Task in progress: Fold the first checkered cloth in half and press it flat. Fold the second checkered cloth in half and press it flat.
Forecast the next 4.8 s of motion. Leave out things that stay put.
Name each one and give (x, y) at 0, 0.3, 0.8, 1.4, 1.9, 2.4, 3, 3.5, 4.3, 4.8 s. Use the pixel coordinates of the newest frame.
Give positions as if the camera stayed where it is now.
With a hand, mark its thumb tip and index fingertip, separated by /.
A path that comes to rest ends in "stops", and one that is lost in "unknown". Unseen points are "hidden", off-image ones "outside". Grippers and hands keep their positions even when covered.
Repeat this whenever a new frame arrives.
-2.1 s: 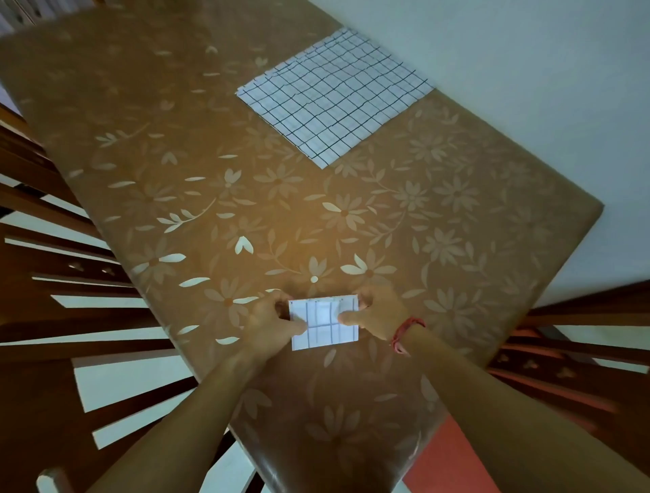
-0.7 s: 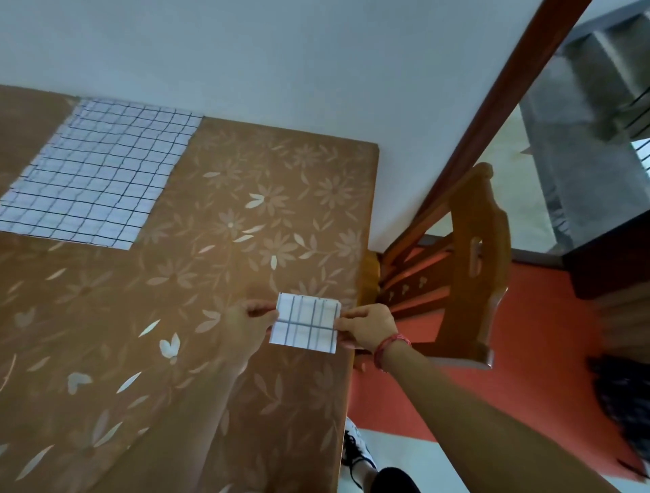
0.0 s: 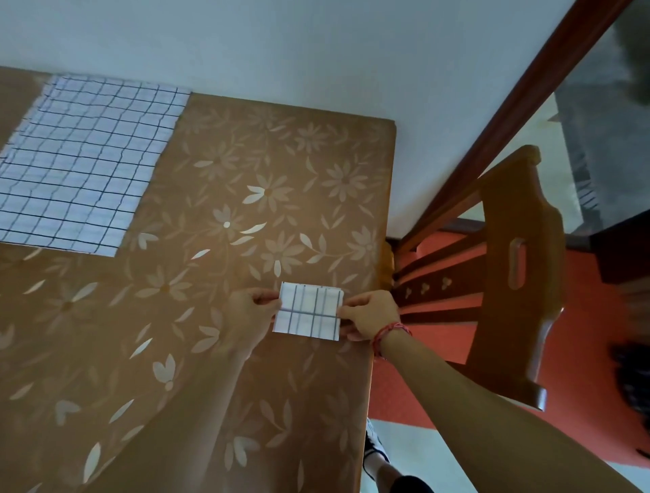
white checkered cloth: (309, 311) (312, 309) (310, 307) (323, 301) (310, 308) (309, 309) (311, 308) (310, 310) (305, 311) (305, 311)
left hand: (277, 300)/(285, 295) (282, 298)/(288, 293) (277, 297)/(284, 280) (278, 316)/(288, 286) (274, 318)/(287, 285) (267, 296)/(285, 290) (266, 306)/(280, 297) (263, 305)/(280, 300) (100, 372)/(78, 346) (48, 353)/(17, 326)
right hand: (337, 313)/(341, 309) (340, 309)/(343, 307) (330, 288)/(329, 280) (292, 312)/(293, 281) (331, 315)/(334, 289) (357, 291)/(341, 303) (353, 290)/(332, 299) (355, 316)/(347, 324) (190, 313)/(190, 285) (118, 288)/(107, 253)

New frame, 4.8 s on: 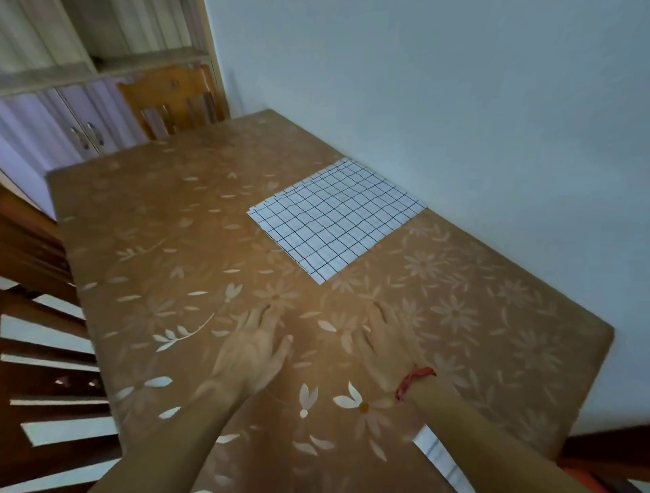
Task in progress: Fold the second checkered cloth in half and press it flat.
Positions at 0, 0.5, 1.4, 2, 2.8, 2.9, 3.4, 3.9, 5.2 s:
white checkered cloth: (336, 217) (336, 217) (325, 241) (322, 284) (275, 425) (273, 438) (272, 436) (281, 410) (275, 408)
left hand: (289, 332)/(283, 301) (303, 284)/(297, 265) (301, 289)/(308, 283) (236, 340)/(234, 342) outside outside outside/(193, 441) outside outside
right hand: (359, 324)/(360, 294) (335, 285)/(335, 266) (321, 300)/(325, 270) (340, 345)/(344, 343) outside outside (362, 434)/(380, 456) (347, 365)/(348, 380) outside

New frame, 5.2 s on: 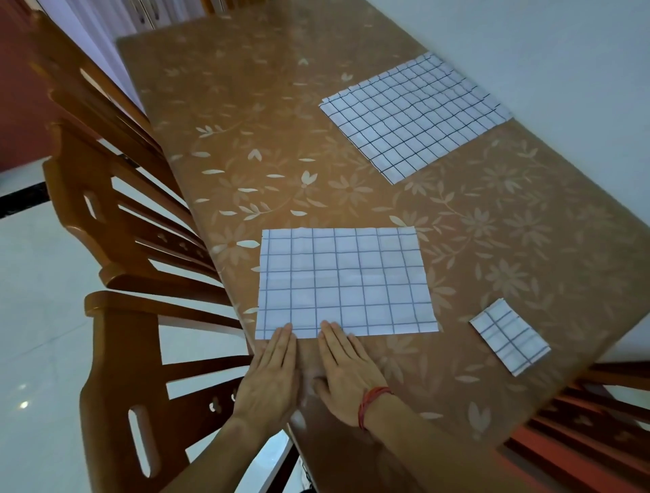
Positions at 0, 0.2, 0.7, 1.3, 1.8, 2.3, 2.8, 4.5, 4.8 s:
white checkered cloth: (345, 282) (345, 283) (345, 283) (343, 282) (343, 279) (344, 279) (374, 268) (368, 323) (369, 316)
left hand: (297, 373)/(287, 340) (287, 370)/(275, 343) (283, 367)/(271, 341) (329, 320)/(330, 289) (347, 310)/(349, 278) (348, 309)/(350, 279) (367, 321)/(370, 281) (315, 359)/(324, 365) (311, 325)/(312, 332)
right hand: (318, 382)/(327, 343) (335, 372)/(348, 328) (412, 363)/(430, 326) (416, 325)/(427, 304) (424, 266)/(432, 276) (410, 261)/(423, 268) (437, 282)/(449, 298) (430, 353)/(427, 362) (423, 324)/(437, 343)

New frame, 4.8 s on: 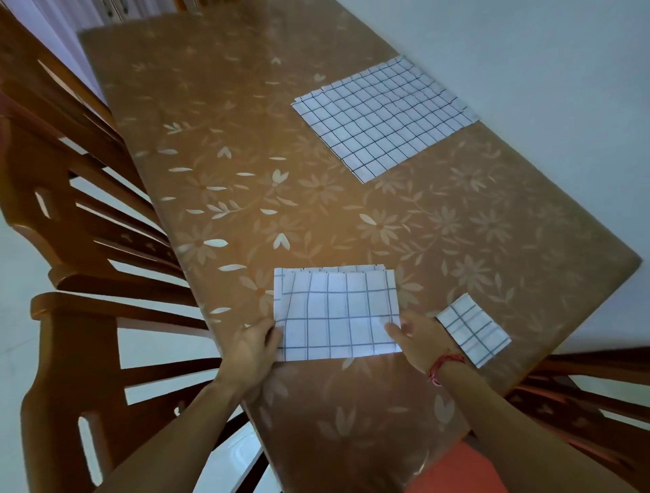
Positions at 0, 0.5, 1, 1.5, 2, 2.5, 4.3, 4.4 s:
left hand: (278, 323)/(280, 331) (278, 314)/(279, 316) (279, 318)/(271, 303) (312, 384)/(310, 361) (287, 389)/(282, 356) stops
right hand: (390, 320)/(404, 338) (385, 310)/(403, 324) (386, 305)/(399, 313) (329, 385)/(330, 341) (301, 407)/(307, 354) (309, 409)/(322, 360) unknown

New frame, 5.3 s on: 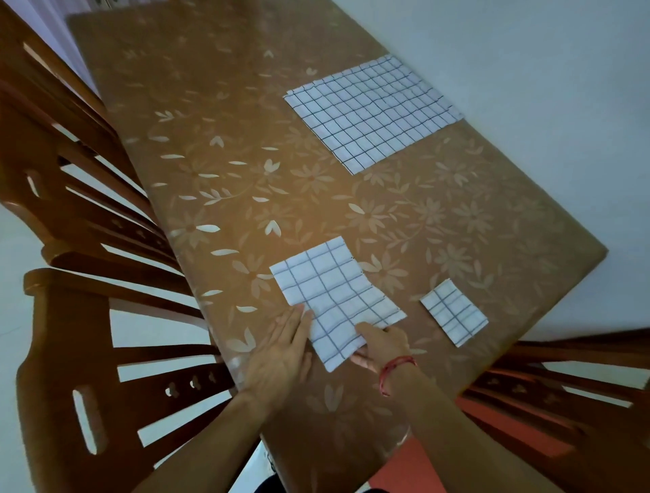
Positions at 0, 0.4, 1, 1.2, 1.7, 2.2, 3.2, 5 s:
white checkered cloth: (334, 300) (327, 309) (327, 341) (327, 337) (327, 314) (325, 311) (330, 309) (325, 313)
left hand: (305, 351)/(305, 312) (289, 365)/(299, 335) (286, 389)/(289, 356) (282, 376)/(286, 351) (282, 333)/(282, 318) (283, 331)/(274, 310) (286, 325)/(281, 290) unknown
right hand: (354, 330)/(356, 326) (338, 376)/(336, 358) (384, 373)/(363, 357) (371, 359)/(363, 352) (364, 331)/(366, 332) (356, 326)/(363, 298) (287, 321)/(296, 287) (354, 317)/(342, 272)

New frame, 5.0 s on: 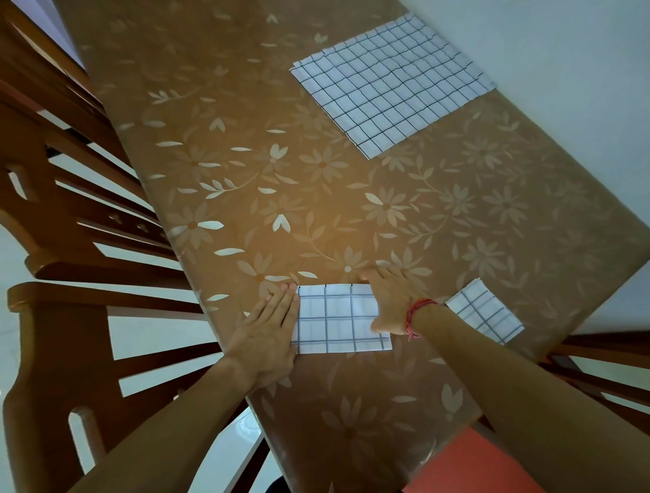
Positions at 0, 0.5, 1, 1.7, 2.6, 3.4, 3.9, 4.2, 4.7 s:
white checkered cloth: (340, 318) (342, 319) (344, 320) (338, 332) (335, 340) (331, 322) (334, 321) (346, 314) (336, 315)

